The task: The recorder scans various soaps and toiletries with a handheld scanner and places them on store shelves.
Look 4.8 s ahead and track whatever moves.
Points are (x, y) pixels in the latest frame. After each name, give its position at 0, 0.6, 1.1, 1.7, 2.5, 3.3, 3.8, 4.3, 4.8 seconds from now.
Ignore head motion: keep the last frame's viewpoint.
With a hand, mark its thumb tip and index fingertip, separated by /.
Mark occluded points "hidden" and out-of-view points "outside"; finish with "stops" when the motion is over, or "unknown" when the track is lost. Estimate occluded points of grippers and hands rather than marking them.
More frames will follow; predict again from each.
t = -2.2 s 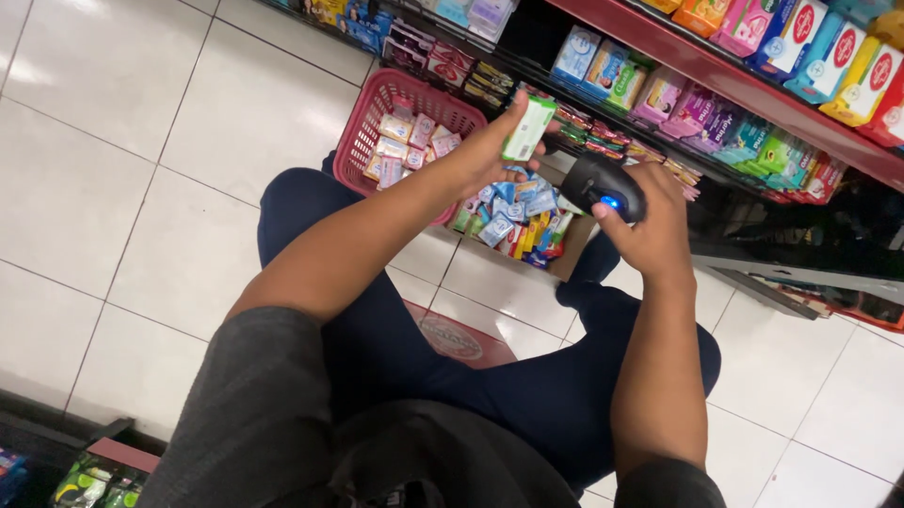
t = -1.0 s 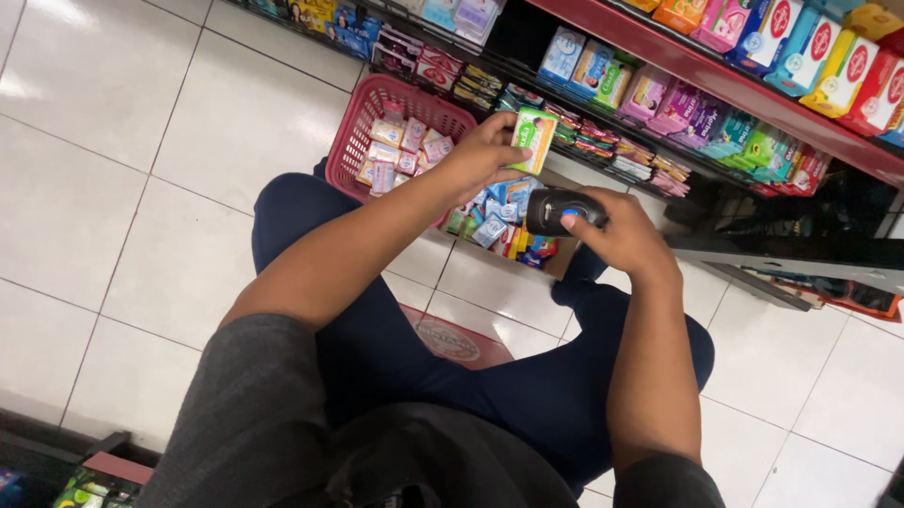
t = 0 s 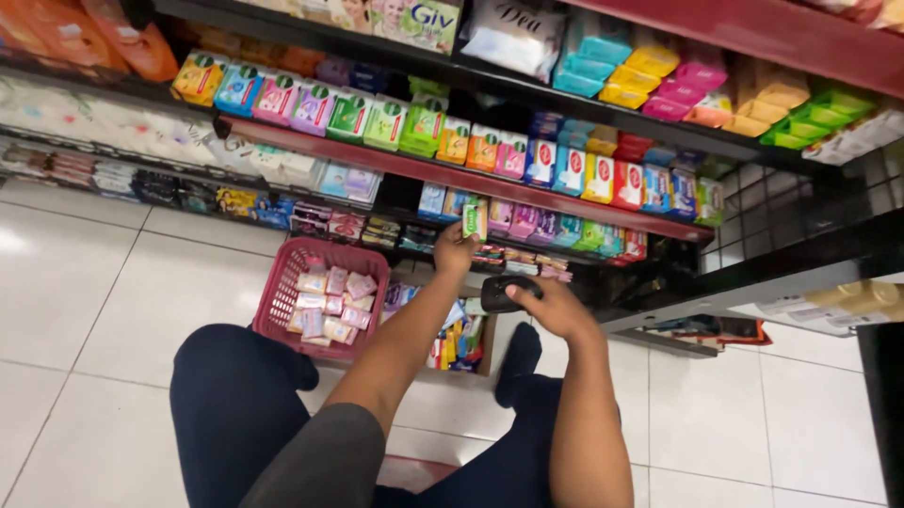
black handheld barcode scanner: (508, 294) (505, 298) (505, 296) (506, 296) (503, 298) (503, 276) (475, 277) stops
left hand: (476, 234)/(471, 221) (473, 228)/(462, 219) (473, 231)/(470, 226) (468, 258)/(474, 214) (470, 354)/(463, 342) (404, 263)/(389, 240) (415, 255)/(421, 249) (405, 240)/(420, 246) (406, 238)/(420, 244)
right hand: (511, 290)/(514, 290) (506, 295)/(511, 287) (506, 293)/(511, 287) (508, 294)/(512, 286) (497, 296)/(520, 305) (499, 284)/(511, 276) (469, 297)/(486, 266) (471, 299)/(487, 277) (474, 300)/(489, 275)

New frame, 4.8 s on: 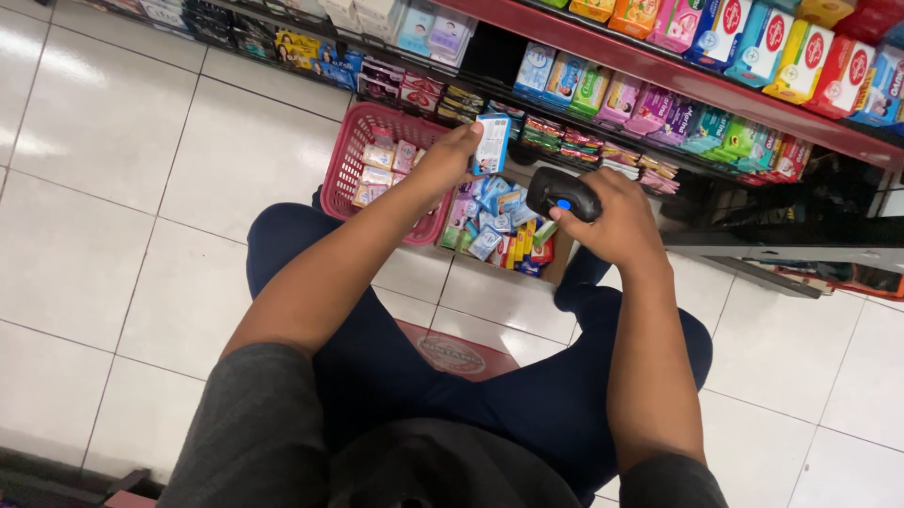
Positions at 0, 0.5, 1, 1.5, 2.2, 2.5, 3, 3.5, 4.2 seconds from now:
black handheld barcode scanner: (562, 195) (562, 196) (552, 215) (544, 221) (563, 211) (551, 209) (530, 201) (532, 179) (523, 170)
blue and white soap box: (490, 144) (492, 145) (497, 142) (519, 175) (535, 160) (546, 160) (581, 149) (801, 174) outside
left hand: (479, 123)/(494, 131) (481, 127)/(492, 131) (495, 159)/(499, 130) (503, 182)/(529, 163) (519, 193)/(517, 111) (516, 230)/(534, 196) (521, 223)/(520, 196) (521, 200)/(520, 178) (513, 191)/(512, 169)
right hand: (555, 216)/(579, 186) (555, 219)/(578, 190) (554, 226)/(557, 200) (564, 212)/(536, 168) (583, 211)/(551, 179) (569, 211)/(555, 173) (562, 206)/(575, 168) (797, 189)/(887, 172) outside

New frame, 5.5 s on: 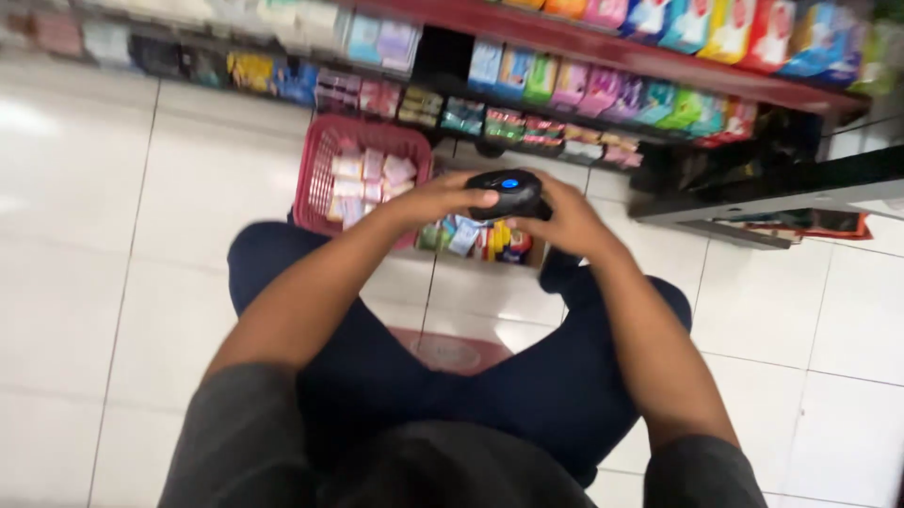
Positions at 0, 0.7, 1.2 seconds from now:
black handheld barcode scanner: (506, 193) (511, 221) (516, 224)
left hand: (492, 197)/(508, 185) (455, 258)/(460, 252) (453, 250)/(454, 232)
right hand: (510, 225)/(515, 172) (532, 244)/(531, 224) (535, 249)/(539, 234)

